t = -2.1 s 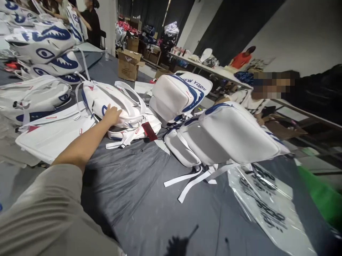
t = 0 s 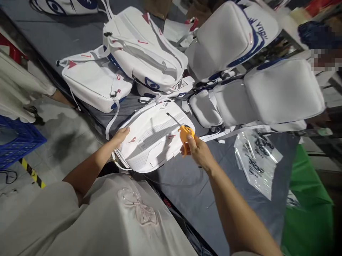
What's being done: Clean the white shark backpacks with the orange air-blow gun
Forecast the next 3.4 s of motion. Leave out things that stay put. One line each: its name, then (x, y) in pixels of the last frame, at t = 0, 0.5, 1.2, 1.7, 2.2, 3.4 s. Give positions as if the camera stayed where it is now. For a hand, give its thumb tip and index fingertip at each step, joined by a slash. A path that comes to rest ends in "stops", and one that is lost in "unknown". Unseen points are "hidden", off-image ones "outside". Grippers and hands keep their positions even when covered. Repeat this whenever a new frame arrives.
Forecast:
white shark backpack: (152, 135) (153, 131) (154, 132) (158, 135) (160, 135) (168, 138)
orange air-blow gun: (186, 137) (167, 126) (191, 168) (195, 157) (180, 188) (159, 182)
left hand: (131, 126)/(132, 131) (129, 126)/(131, 131) (148, 152)/(151, 140) (146, 142)/(147, 143) (130, 128)/(131, 130) (143, 127)/(152, 138)
right hand: (187, 132)/(184, 140) (165, 123)/(167, 130) (193, 165)/(193, 176) (190, 156)/(189, 161) (178, 193)/(178, 194) (156, 186)/(157, 188)

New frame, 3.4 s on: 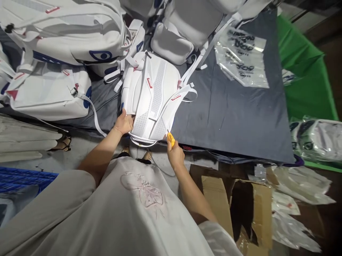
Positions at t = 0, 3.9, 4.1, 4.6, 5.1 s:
white shark backpack: (152, 98) (145, 47) (150, 49) (175, 52) (208, 66)
orange air-blow gun: (170, 139) hidden (170, 141) (184, 134) (174, 119)
left hand: (124, 105)/(140, 109) (168, 71)/(161, 82) (171, 74)/(164, 85) (171, 71)/(160, 81) (167, 64)/(155, 77)

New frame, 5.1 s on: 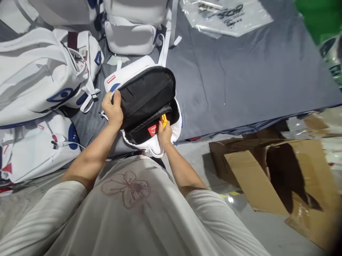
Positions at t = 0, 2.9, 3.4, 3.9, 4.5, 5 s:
white shark backpack: (143, 105) (272, 107) stops
white shark backpack: (37, 80) (6, 81) (12, 84) (147, 127) (133, 133) (125, 145)
orange air-blow gun: (164, 121) hidden hidden (216, 130) (187, 153) (152, 122)
left hand: (118, 89)/(117, 102) (97, 67)/(77, 47) (89, 92)/(89, 88) (147, 146)/(155, 142) (132, 152)/(111, 145) (107, 150)/(112, 137)

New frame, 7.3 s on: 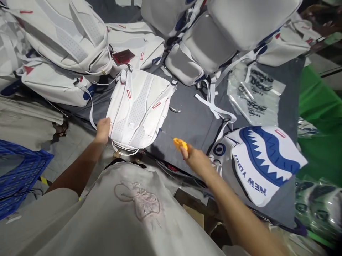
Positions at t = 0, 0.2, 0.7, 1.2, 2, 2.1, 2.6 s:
orange air-blow gun: (181, 144) (164, 154) (156, 150) (153, 139) (151, 176) (144, 170) (139, 168)
left hand: (112, 117)/(112, 116) (109, 119)/(114, 120) (116, 113)/(129, 119) (113, 110)/(128, 115) (123, 110)/(135, 118) (124, 113)/(134, 120) (141, 140)/(153, 131)
right hand: (180, 147)/(183, 149) (164, 158)/(167, 160) (152, 153)/(156, 154) (151, 139)/(155, 140) (149, 177)/(151, 179) (143, 176)/(145, 179) (137, 169)/(139, 171)

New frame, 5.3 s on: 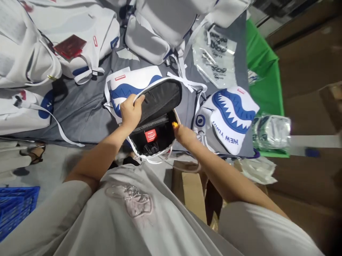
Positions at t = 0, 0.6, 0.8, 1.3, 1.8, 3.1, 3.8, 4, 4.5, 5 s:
white shark backpack: (143, 110) (149, 112) (154, 113) (164, 106) (167, 106) (160, 109) (160, 103) stops
orange air-blow gun: (175, 126) (152, 130) (152, 130) (164, 123) (151, 128) (154, 154) (155, 126) (160, 120) (160, 121) (159, 123)
left hand: (142, 94)/(137, 106) (149, 103)/(142, 111) (149, 102)/(141, 108) (155, 97)/(147, 100) (155, 95)/(146, 97) (144, 128)/(144, 110) (147, 126)/(145, 126) stops
right hand: (173, 136)/(176, 139) (154, 135)/(157, 133) (150, 131)/(153, 128) (159, 126)/(161, 126) (150, 129)/(150, 128) (162, 155)/(158, 151) (161, 134)/(158, 132) (152, 140)/(149, 141) (149, 146)/(145, 147) (150, 149)/(145, 146)

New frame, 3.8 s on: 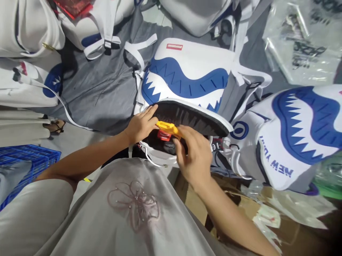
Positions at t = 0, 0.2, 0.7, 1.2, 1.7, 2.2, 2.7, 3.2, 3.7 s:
white shark backpack: (184, 96) (185, 94) (187, 97) (186, 96) (186, 97) (186, 100) (187, 103) (184, 104) (186, 106)
orange air-blow gun: (168, 128) (178, 121) (178, 121) (175, 124) (175, 123) (174, 123) (174, 123) (172, 123) (168, 144)
left hand: (158, 125)/(155, 124) (157, 120)/(154, 121) (159, 120)/(155, 121) (158, 121)/(156, 122) (157, 122)/(155, 122) (156, 122)/(153, 123) (157, 121)/(154, 121) (154, 122)/(152, 122) (155, 137)/(153, 136)
right hand: (173, 145)/(170, 138) (160, 144)/(157, 142) (156, 148)/(152, 146) (158, 150)/(153, 144) (150, 144)/(147, 145) (164, 141)/(164, 144) (147, 139)/(143, 139) (187, 154)/(186, 158) (196, 174)/(201, 163)

